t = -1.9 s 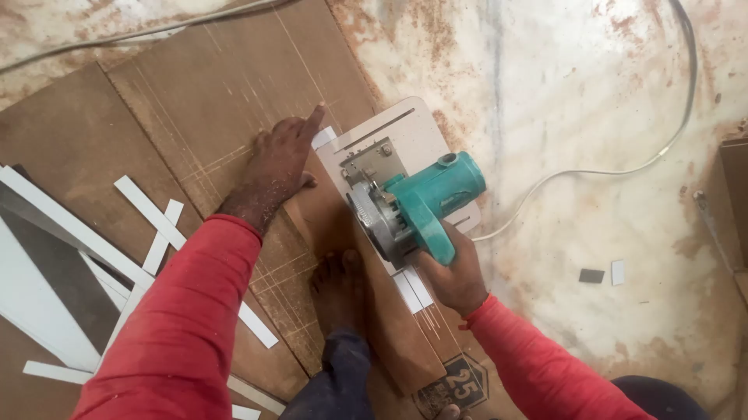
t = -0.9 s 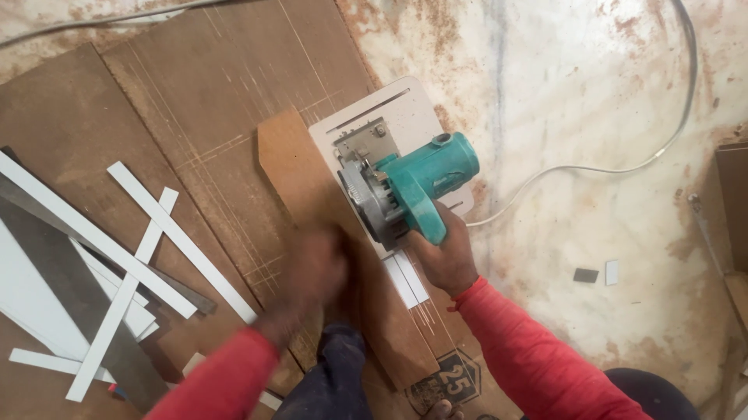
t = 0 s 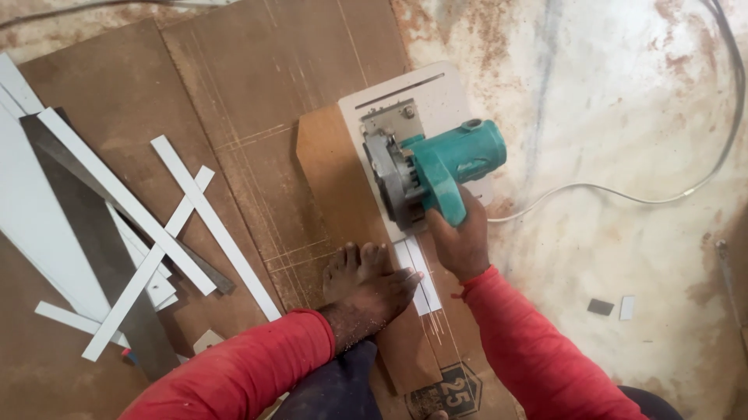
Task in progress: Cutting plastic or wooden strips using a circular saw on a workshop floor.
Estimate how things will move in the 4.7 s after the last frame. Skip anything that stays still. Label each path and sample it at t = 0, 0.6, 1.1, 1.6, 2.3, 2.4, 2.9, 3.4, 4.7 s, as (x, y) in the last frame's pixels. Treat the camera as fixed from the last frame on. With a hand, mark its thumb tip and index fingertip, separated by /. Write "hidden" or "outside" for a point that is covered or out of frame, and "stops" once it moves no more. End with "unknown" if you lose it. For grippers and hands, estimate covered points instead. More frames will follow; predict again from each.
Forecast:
teal circular saw: (427, 167) (418, 119) (403, 80) (533, 91) (518, 108) stops
bunch of white laminate strips: hidden hidden hidden (402, 209) (402, 209) (393, 213) (436, 189) (454, 188) (319, 179)
white laminate strip: (216, 229) (216, 229) (216, 229) (216, 229) (216, 229) (216, 229) (216, 229) (216, 229) (225, 207)
left hand: (412, 284)/(400, 260) (415, 277)/(380, 243) (411, 274)/(411, 268) (388, 179)/(371, 117) (359, 138)/(365, 108) (373, 162)/(373, 132) (382, 140)/(366, 105) (462, 228)/(457, 211) (270, 197)/(278, 195)
right hand: (435, 212)/(430, 193) (422, 155)/(420, 145) (418, 93)/(417, 102) (562, 132)/(564, 133) (431, 235)/(436, 220) (407, 252)/(419, 228) (445, 235)/(435, 237) (446, 240)/(448, 244) (320, 232)/(323, 220)

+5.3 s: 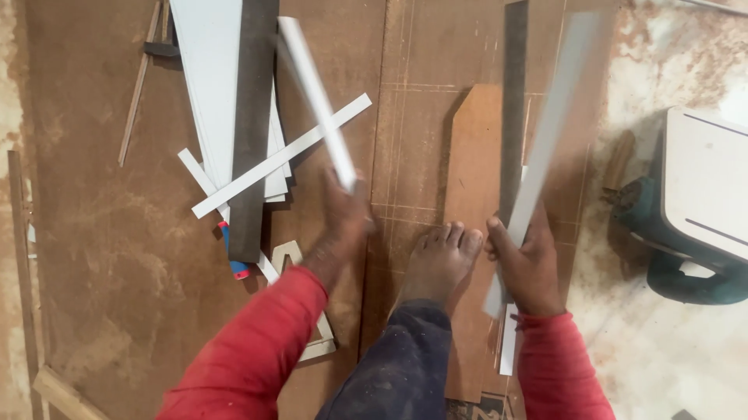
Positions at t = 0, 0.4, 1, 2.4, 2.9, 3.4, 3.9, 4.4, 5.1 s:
bunch of white laminate strips: (540, 169) (524, 191) (507, 202) (460, 185) (580, 162) (456, 154) (599, 177) (631, 204) (584, 178)
white laminate strip: (283, 156) (283, 156) (284, 130) hidden hidden hidden hidden hidden hidden
white laminate strip: (222, 210) (222, 210) (222, 210) (402, 139) (422, 137) hidden hidden hidden hidden
left hand: (362, 175)/(347, 168) (412, 208)/(415, 195) (290, 168)/(266, 159) (414, 115)/(419, 105) (396, 121)/(442, 117) (463, 163)/(476, 153) (613, 217)/(619, 153) (628, 252)/(661, 168) (587, 191)/(567, 129)
right hand: (491, 223)/(509, 199) (492, 224)/(498, 207) (483, 239)/(486, 236) (455, 245)/(467, 224) (516, 232)/(553, 208) (439, 250)/(474, 203) (524, 218)/(519, 209) (559, 218)/(572, 181) (583, 265)/(539, 233)

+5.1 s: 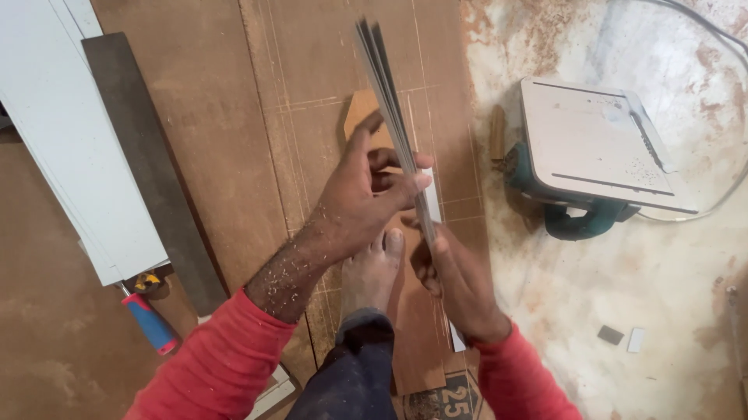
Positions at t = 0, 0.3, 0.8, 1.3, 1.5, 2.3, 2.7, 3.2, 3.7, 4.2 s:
bunch of white laminate strips: (406, 163) (391, 186) (391, 189) (382, 209) (359, 201) (362, 205) (354, 191) (321, 174) (29, 223) (32, 360)
left hand: (417, 172)/(389, 118) (381, 140)/(360, 98) (384, 155)/(355, 88) (354, 139)/(324, 78) (316, 126)/(281, 77) (331, 153)/(314, 129) (340, 173)/(333, 127) (333, 203)/(344, 179) (136, 255)/(120, 243) (101, 377)/(51, 399)
right hand: (442, 238)/(404, 219) (435, 265)/(404, 253) (434, 269)/(404, 254) (433, 305)/(418, 284) (441, 325)/(424, 307) (426, 307)/(414, 299) (418, 318)/(409, 302) (389, 302)/(387, 277) (288, 326)/(284, 286) (292, 310)/(292, 298)

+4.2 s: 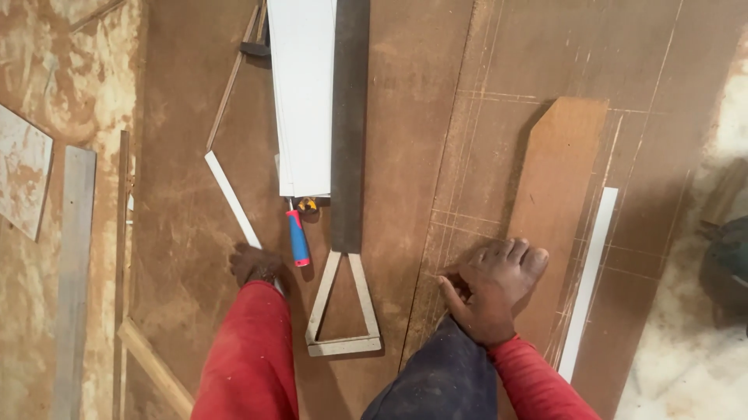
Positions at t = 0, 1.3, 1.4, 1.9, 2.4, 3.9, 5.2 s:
narrow white offcut strip: (588, 282) (588, 282) (588, 282) (588, 282) (581, 297) outside outside
wide white laminate panel: (303, 93) (309, 77) (308, 69) (542, 152) (589, 180) (651, 292) (642, 293)
left hand: (272, 254)/(242, 250) (285, 134)/(283, 125) (290, 123)/(290, 110) (488, 205)/(489, 179) (542, 230)/(541, 206) (627, 276)/(667, 249) (623, 286)/(721, 275)
right hand: (442, 284)/(443, 274) (445, 286)/(451, 281) (445, 286)/(452, 280) (640, 286)/(603, 262) (583, 346)/(599, 349) (643, 368)/(696, 359) outside

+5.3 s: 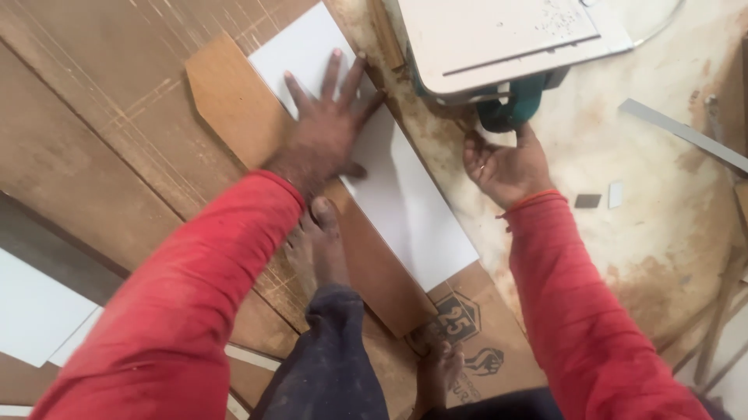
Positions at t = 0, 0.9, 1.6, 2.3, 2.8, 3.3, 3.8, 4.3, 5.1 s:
teal circular saw: (508, 52) (515, 27) (531, 251) (457, 242) (453, 240) (450, 236) (459, 233) (463, 224) (481, 225)
wide white laminate panel: (368, 149) (367, 146) (326, 105) stops
left hand: (361, 180)/(384, 93) (385, 218)/(416, 135) (412, 135)/(415, 106) (431, 142)/(404, 128) (428, 167)/(410, 140) stops
right hand: (519, 111)/(472, 130) (556, 75)/(550, 73) (626, 287)/(611, 251) (511, 238)/(490, 229) (466, 158)/(485, 197) (465, 181)/(452, 184) (449, 152)/(471, 172) (449, 176)/(445, 154) (450, 176)/(449, 150)

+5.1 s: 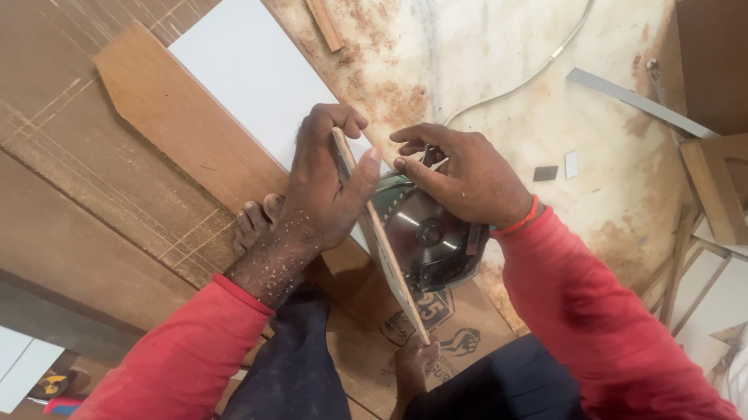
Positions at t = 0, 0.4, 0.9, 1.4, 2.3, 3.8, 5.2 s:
teal circular saw: (423, 233) (424, 233) (424, 232) (428, 236) (430, 242) (438, 259) (381, 176)
wide white laminate panel: (259, 93) (259, 93) (259, 93) (259, 93) (309, 117) (304, 127) (267, 82)
left hand: (373, 155)/(354, 133) (372, 155)/(353, 135) (372, 156)/(354, 132) (376, 164)/(359, 136) (300, 122)/(304, 34) (287, 135)/(289, 40) (206, 52)/(222, 23)
right hand: (401, 167)/(399, 138) (403, 165)/(401, 137) (424, 155)/(434, 134) (440, 218)/(463, 169) (529, 222)/(502, 225) (476, 334)/(479, 293) (405, 254)/(395, 211)

